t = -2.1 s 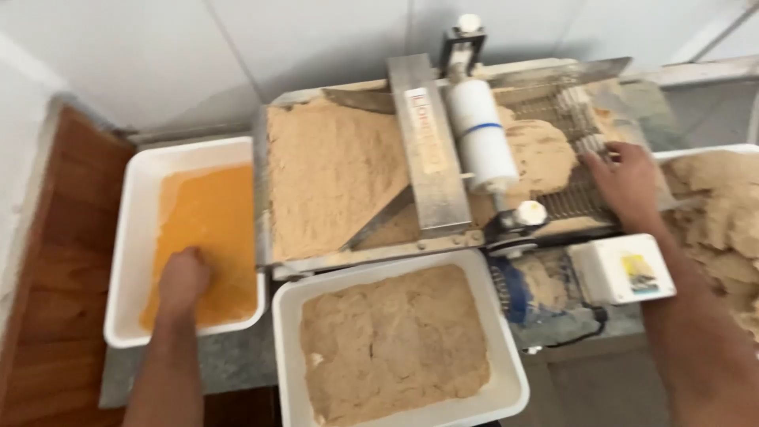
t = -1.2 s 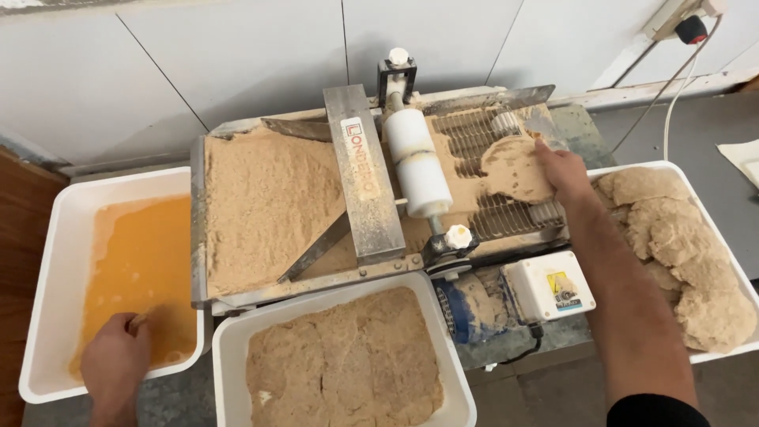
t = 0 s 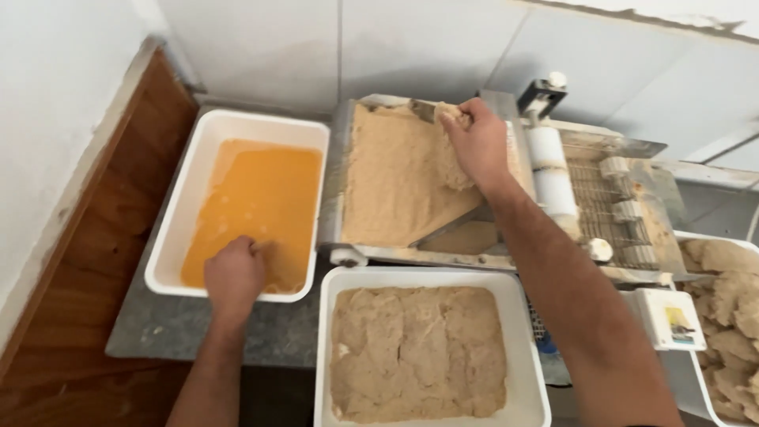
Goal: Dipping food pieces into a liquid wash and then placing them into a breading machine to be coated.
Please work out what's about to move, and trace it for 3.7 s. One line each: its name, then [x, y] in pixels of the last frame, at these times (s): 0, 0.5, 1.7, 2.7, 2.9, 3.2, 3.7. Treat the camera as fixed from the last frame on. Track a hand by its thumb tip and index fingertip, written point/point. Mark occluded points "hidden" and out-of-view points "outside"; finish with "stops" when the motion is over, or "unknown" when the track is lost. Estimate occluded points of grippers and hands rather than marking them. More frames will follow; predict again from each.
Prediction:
large round breaded cutlet: [452, 149] [609, 198] stops
long narrow cutlet: [270, 255] [266, 255] [255, 220] [416, 182] [423, 182] [448, 186] [448, 186]
left hand: [257, 254]/[252, 249] [256, 253]/[251, 247] [211, 197]/[208, 188] [371, 176]/[368, 167] [376, 188]/[379, 182] [303, 215]/[301, 207] [295, 252]/[284, 249]
right hand: [441, 119]/[458, 112] [461, 121]/[470, 117] unknown

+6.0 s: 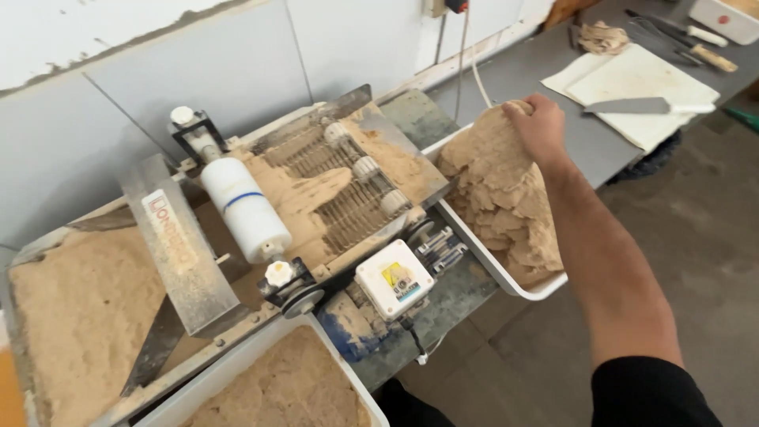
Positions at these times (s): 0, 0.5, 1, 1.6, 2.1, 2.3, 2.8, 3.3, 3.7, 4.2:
large round breaded cutlet: [490, 142] [459, 154] [459, 154] hidden hidden hidden hidden hidden hidden hidden
long narrow cutlet: [315, 190] [315, 190] [336, 175] [340, 172] [98, 259] [90, 276] [159, 293] [196, 270] stops
right hand: [506, 107]/[516, 108] [475, 144]/[483, 132] [372, 173]/[358, 148] [367, 166]/[351, 151] [109, 254]/[71, 218] [76, 294]/[55, 263] [67, 345]/[62, 309] [120, 247]/[125, 214] [349, 207]/[365, 169] [347, 207]/[355, 180]

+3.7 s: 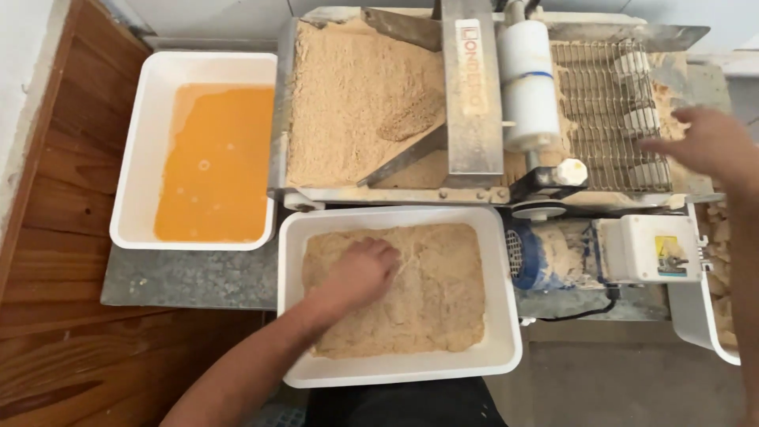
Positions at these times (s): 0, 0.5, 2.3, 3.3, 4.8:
long narrow cutlet: [412, 117] [412, 117] [412, 117] [623, 57] [398, 118]
small flat cutlet: hidden [430, 265] [233, 196] stops
left hand: [393, 272]/[395, 260] [465, 306]/[463, 285] [209, 190]/[216, 190] [209, 196]/[207, 191] [207, 189]/[208, 186]
right hand: [632, 142]/[670, 113] [624, 141]/[642, 119] [631, 127]/[649, 130] [655, 25]/[671, 21] [617, 70]/[638, 71]

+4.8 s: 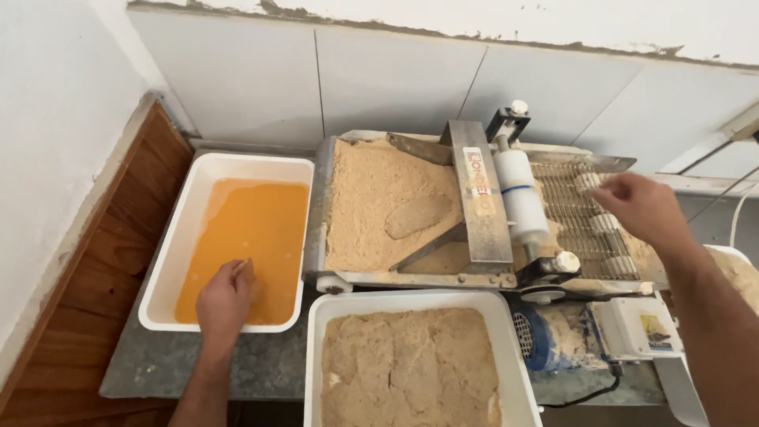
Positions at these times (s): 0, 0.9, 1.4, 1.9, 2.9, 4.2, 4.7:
long narrow cutlet: [419, 215] [419, 215] [419, 215] [419, 215] [594, 219] outside outside
small flat cutlet: [248, 282] [241, 283] [238, 261] [362, 207] [400, 214] stops
left hand: [244, 270]/[241, 267] [244, 276]/[244, 268] [241, 250]/[243, 244] [358, 192]/[360, 184] [262, 286]/[256, 277] unknown
right hand: [589, 191]/[602, 192] [588, 242]/[617, 224] [588, 242]/[617, 225] [591, 241]/[609, 229] [608, 211]/[612, 224] outside outside

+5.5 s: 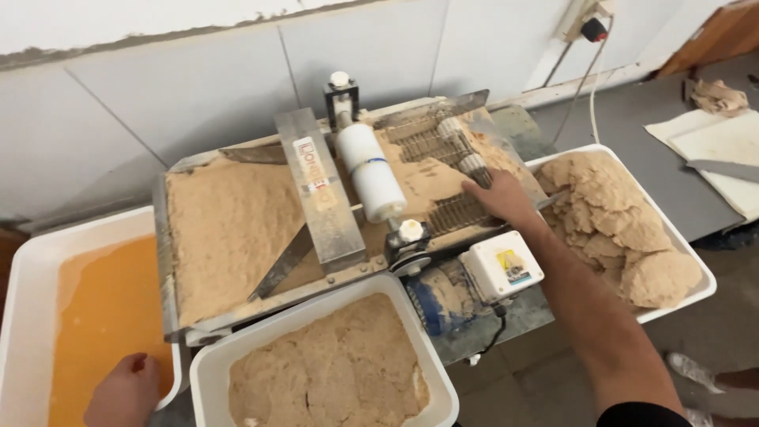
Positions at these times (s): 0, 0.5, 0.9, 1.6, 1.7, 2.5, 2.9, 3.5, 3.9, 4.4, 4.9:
small flat cutlet: [433, 181] [456, 172] [470, 163] [266, 188] [252, 217] [289, 216] [289, 216] [289, 216] [289, 216] [289, 216] [439, 170]
small oval cutlet: hidden hidden hidden hidden hidden hidden hidden [407, 385] [406, 383] [318, 356] [51, 350]
left hand: [145, 361]/[146, 359] [144, 360]/[143, 359] [140, 360]/[143, 357] [158, 356]/[147, 357] [158, 356]/[149, 356] [303, 379]/[308, 358] [399, 389]/[400, 363] [418, 381]/[412, 357] [404, 367]/[407, 357] [296, 366]/[298, 351] [32, 359]/[21, 353]
right hand: [463, 182]/[478, 186] [467, 170]/[483, 174] [476, 149]/[487, 155] [248, 177]/[255, 164] [226, 209]/[228, 193] [467, 180]/[490, 166] [444, 199]/[467, 164] [446, 197]/[473, 165] [449, 196]/[475, 166] [452, 196]/[477, 167] [457, 164]/[473, 166]

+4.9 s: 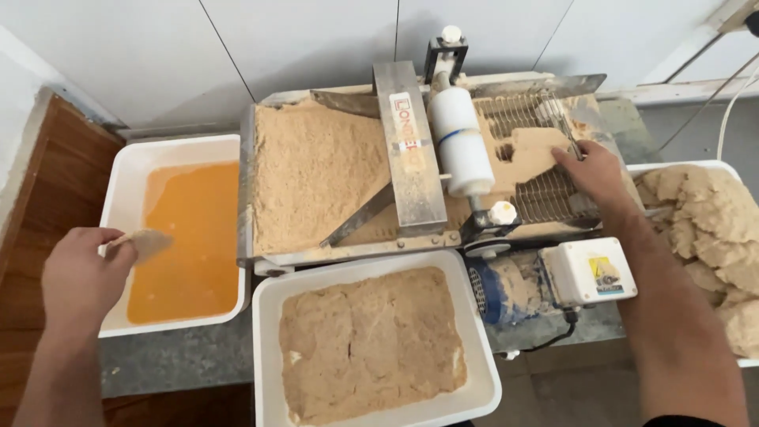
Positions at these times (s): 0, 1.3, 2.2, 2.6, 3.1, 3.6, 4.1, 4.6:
small flat cutlet: [536, 151] [402, 105] [355, 164] stops
small oval cutlet: [142, 244] [192, 265] [150, 237] [137, 243] [147, 243] [145, 212] [295, 176] [322, 174]
left hand: [128, 248]/[119, 241] [180, 267]/[176, 262] [129, 233]/[136, 219] [108, 236]/[119, 222] [119, 234]/[131, 224] [121, 202]/[136, 189] [255, 161]/[254, 153] [230, 185]/[234, 179]
right hand: [555, 149]/[570, 154] [401, 84]/[420, 71] [491, 87]/[495, 73] unknown

